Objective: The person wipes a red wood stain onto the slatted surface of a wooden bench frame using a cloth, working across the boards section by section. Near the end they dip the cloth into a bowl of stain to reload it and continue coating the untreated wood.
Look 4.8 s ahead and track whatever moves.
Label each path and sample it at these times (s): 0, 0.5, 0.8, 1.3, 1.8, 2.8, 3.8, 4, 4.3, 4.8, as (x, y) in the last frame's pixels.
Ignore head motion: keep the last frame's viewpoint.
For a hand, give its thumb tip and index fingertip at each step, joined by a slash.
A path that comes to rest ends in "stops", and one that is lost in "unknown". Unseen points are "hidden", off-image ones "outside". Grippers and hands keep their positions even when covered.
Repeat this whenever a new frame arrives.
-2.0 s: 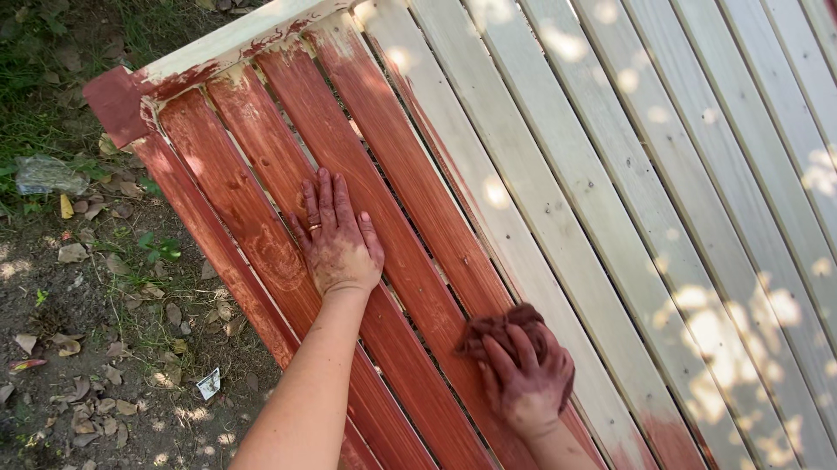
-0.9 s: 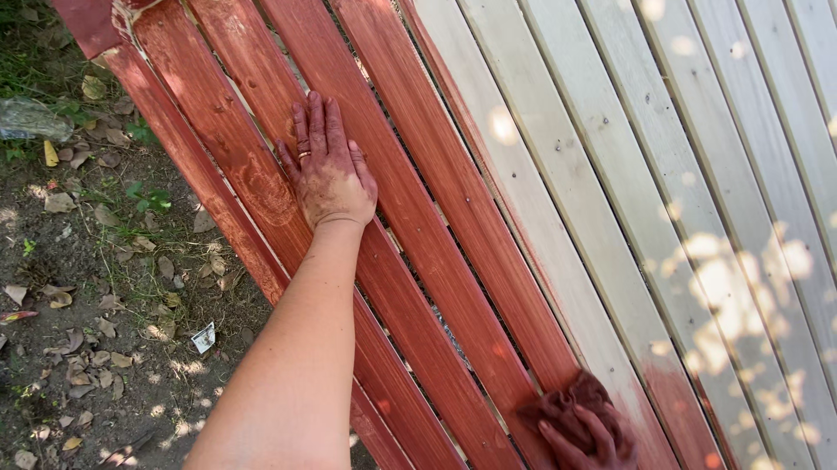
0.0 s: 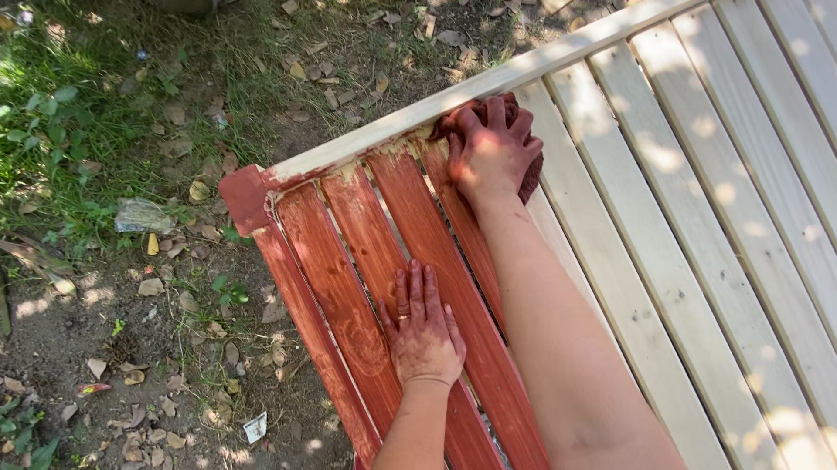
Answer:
red-stained cloth: (494, 137) (642, 445) (592, 338) (486, 150) (446, 167) (555, 173) (552, 273) (516, 191) (578, 360) outside
right hand: (453, 141)/(458, 118) (614, 455)/(622, 429) (566, 345)/(568, 323) (449, 156)/(451, 135) (414, 183)/(415, 164) (529, 192)/(534, 166) (516, 277)/(528, 243) (481, 200)/(480, 170) (550, 388)/(561, 356) outside

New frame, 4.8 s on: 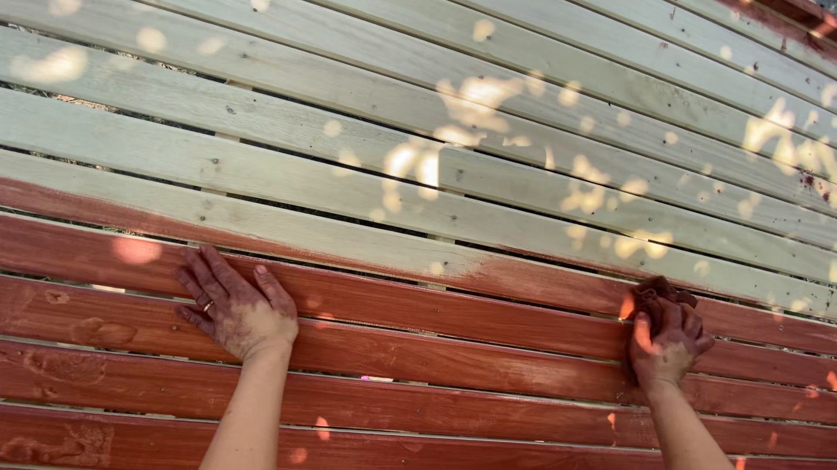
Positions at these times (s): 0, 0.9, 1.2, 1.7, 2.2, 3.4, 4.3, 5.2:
red-stained cloth: (660, 311) (436, 250) (618, 296) (431, 233) outside (51, 166) (215, 191) (36, 167)
left hand: (251, 271)/(192, 250) (243, 277)/(196, 252) (245, 273)/(196, 248) (276, 269)/(223, 247) (276, 299)/(232, 273) (23, 255)/outside (39, 275)/outside outside
right hand: (639, 310)/(653, 300) (441, 281)/(424, 257) (606, 320)/(605, 295) (425, 270)/(404, 245) outside (59, 210)/(21, 177) (185, 207)/(202, 174) (5, 179)/(9, 138)

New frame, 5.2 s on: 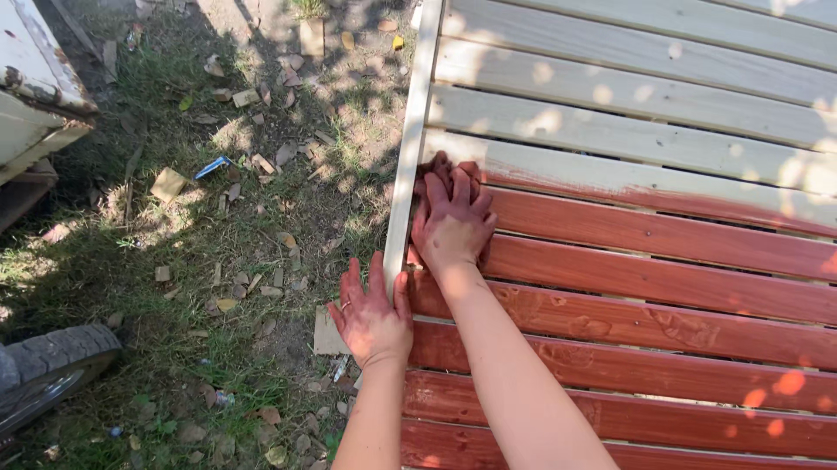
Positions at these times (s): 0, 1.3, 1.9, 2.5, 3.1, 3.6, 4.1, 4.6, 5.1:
red-stained cloth: (447, 196) (658, 313) (808, 389) (408, 321) (644, 407) (430, 376) outside (397, 419) outside
left hand: (403, 279)/(373, 257) (360, 311)/(327, 282) (383, 342)/(353, 310) (303, 383)/(286, 348) (308, 400)/(284, 376) (297, 393)/(279, 367) (325, 410)/(310, 382) (262, 394)/(252, 365) (337, 387)/(322, 362)
right hand: (424, 207)/(431, 175) (636, 333)/(646, 297) (778, 385)/(807, 361) (388, 354)/(388, 304) (618, 422)/(658, 384) (426, 427)/(417, 370) (783, 466)/(807, 452) outside/(369, 428) (775, 466)/(803, 454)

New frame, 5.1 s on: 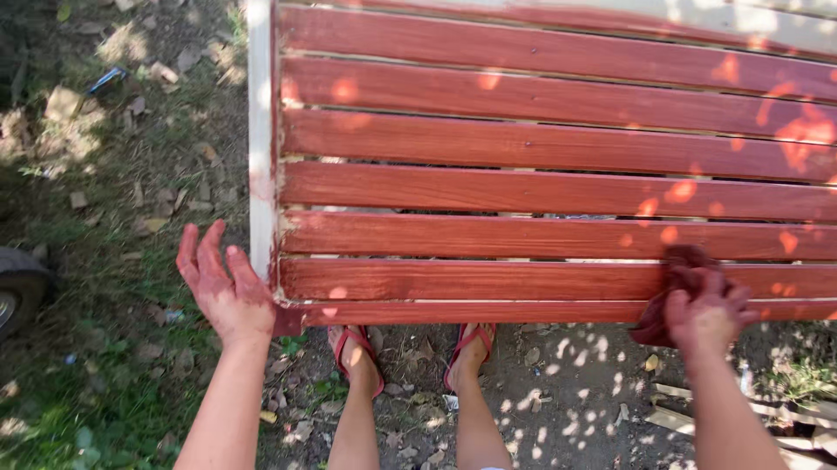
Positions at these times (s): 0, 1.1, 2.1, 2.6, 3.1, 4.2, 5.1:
red-stained cloth: (683, 295) (304, 46) outside outside (292, 248) outside (300, 89)
left hand: (235, 243)/(220, 225) (167, 292)/(157, 271) (198, 156)/(194, 137) (206, 174)/(206, 158) (185, 218)/(188, 194) (228, 141)/(230, 129) (188, 166)/(186, 150)
right hand: (675, 288)/(699, 272) (289, 57)/(293, 25) outside outside (281, 264)/(285, 231) outside (275, 107)/(312, 64)

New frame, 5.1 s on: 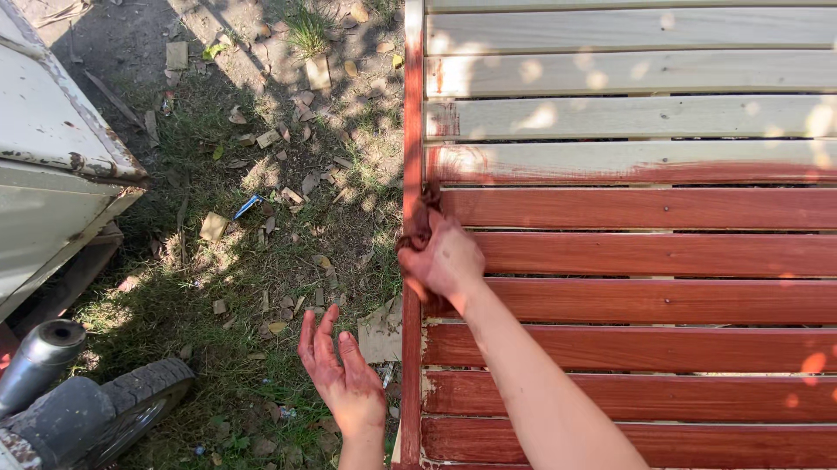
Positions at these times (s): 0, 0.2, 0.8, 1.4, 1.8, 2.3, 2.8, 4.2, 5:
red-stained cloth: (422, 235) (422, 335) (411, 204) (423, 422) (415, 359) (449, 460) (502, 356) (513, 383) (510, 380)
left hand: (343, 332)/(336, 310) (348, 323)/(341, 301) (337, 326)/(329, 304) (337, 369)/(329, 343) (340, 377)/(332, 350) (360, 386)/(346, 365) (368, 413)/(361, 393) (379, 398)/(372, 376) (373, 409)/(365, 386)
right hand: (403, 255)/(431, 209) (406, 351)/(429, 296) (398, 221)/(429, 200) (409, 412)/(421, 390) (416, 368)/(424, 332) outside/(442, 453) (472, 383)/(481, 372) (468, 460)/(466, 438) (448, 399)/(444, 382)

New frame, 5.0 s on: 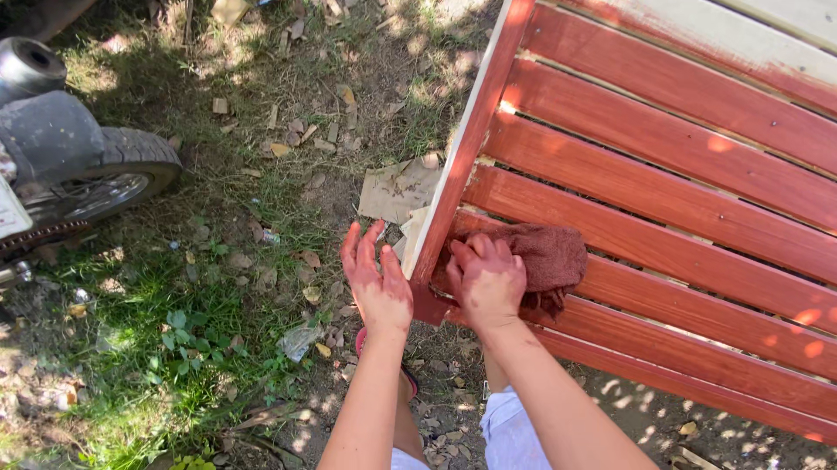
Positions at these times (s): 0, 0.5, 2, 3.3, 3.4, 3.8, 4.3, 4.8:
red-stained cloth: (526, 265) (522, 246) (532, 262) (531, 255) (521, 258) (512, 259) (515, 246) (516, 232)
left hand: (385, 250)/(380, 228) (401, 239)/(396, 215) (408, 164)/(405, 146) (414, 170)/(408, 149) (415, 173)/(409, 152) (403, 193)/(396, 171) (408, 190)/(401, 165) (410, 185)/(403, 160)
right hand: (457, 265)/(458, 249) (484, 199)/(494, 196) (481, 206)/(474, 178) (470, 237)/(461, 217) (472, 219)/(467, 207) (477, 181)/(478, 163) (487, 162)/(493, 142) (503, 132)/(507, 110)

